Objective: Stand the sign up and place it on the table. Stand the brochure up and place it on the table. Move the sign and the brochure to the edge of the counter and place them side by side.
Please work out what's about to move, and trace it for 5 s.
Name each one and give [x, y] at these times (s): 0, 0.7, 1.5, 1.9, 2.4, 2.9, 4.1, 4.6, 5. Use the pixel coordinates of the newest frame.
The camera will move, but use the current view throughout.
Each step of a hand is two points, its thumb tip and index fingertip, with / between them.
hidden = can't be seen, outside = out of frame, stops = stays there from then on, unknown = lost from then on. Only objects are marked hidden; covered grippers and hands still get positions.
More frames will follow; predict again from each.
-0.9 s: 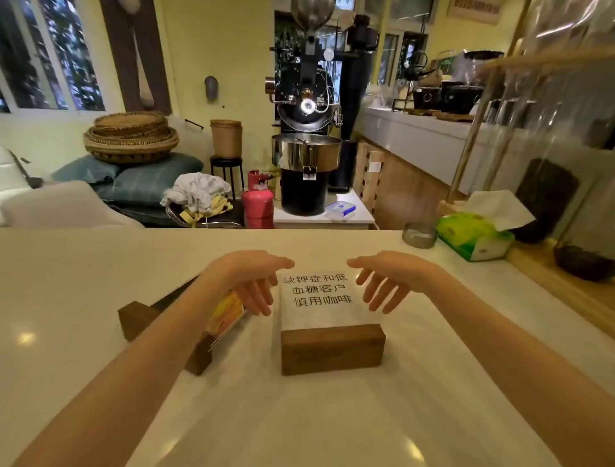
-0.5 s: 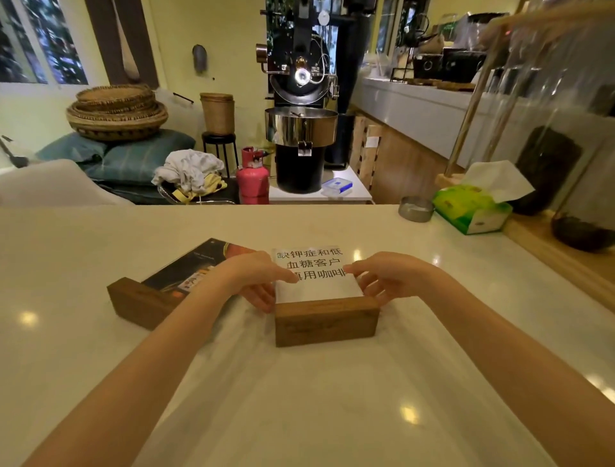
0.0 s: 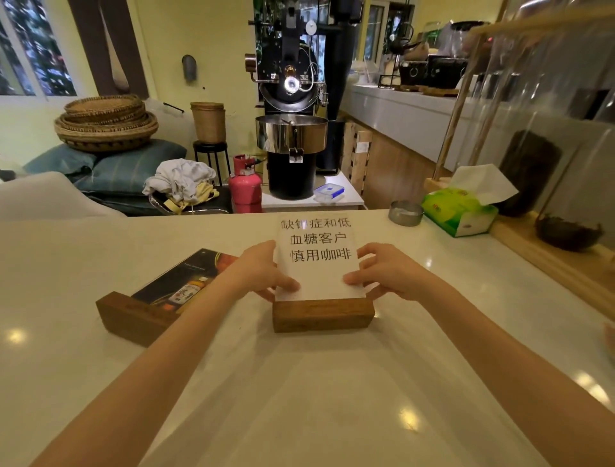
white Chinese-text sign with wooden base: [319, 270] [325, 250] [326, 255] [327, 255] [327, 255] [327, 255] [327, 255] [327, 256] [341, 255]
black and orange brochure with wooden base: [175, 293] [175, 293] [175, 293] [177, 298] [178, 288] [186, 252] [194, 260] [198, 261] [221, 250]
left hand: [301, 288]/[286, 251] [298, 274]/[266, 211] [206, 255]/[209, 254] [171, 284]/[164, 276] [169, 285]/[166, 270] [183, 264]/[174, 228] [215, 287]/[157, 226] [220, 286]/[162, 225] [241, 278]/[193, 218]
right hand: [342, 277]/[350, 258] [347, 272]/[364, 247] [310, 295]/[311, 296] [209, 301]/[214, 314] [198, 303]/[212, 299] [216, 274]/[227, 256] [284, 291]/[288, 287] [351, 277]/[353, 246] [362, 278]/[362, 247]

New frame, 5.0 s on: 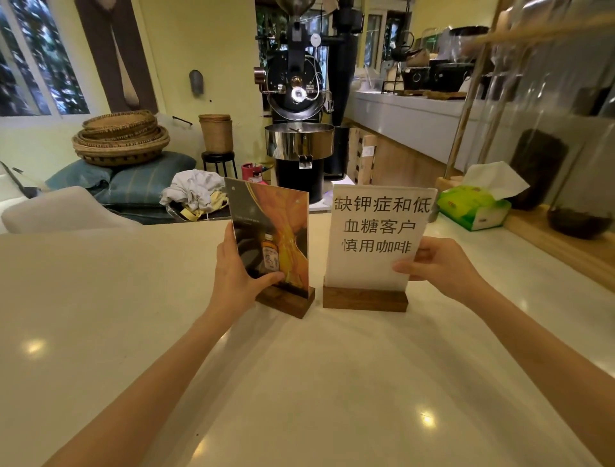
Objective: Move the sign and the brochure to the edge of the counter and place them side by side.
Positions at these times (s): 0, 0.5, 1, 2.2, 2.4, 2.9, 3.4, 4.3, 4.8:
white Chinese-text sign with wooden base: [375, 247] [461, 242] [547, 236] [614, 251] [611, 252] outside stops
black and orange brochure with wooden base: [272, 246] [371, 226] [455, 212] [550, 202] [552, 201] [556, 200] [565, 192] [562, 193] [568, 192]
left hand: [285, 272]/[239, 219] [376, 252]/[343, 202] [454, 238]/[424, 188] [544, 227]/[522, 186] [547, 228]/[525, 186] [553, 234]/[528, 195] [534, 240]/[537, 242] [533, 248]/[533, 243] [536, 277]/[542, 273]
right hand: [395, 267]/[392, 240] [482, 265]/[481, 243] [571, 256]/[573, 241] outside outside outside [582, 167]/[588, 166] [585, 164]/[595, 168] outside

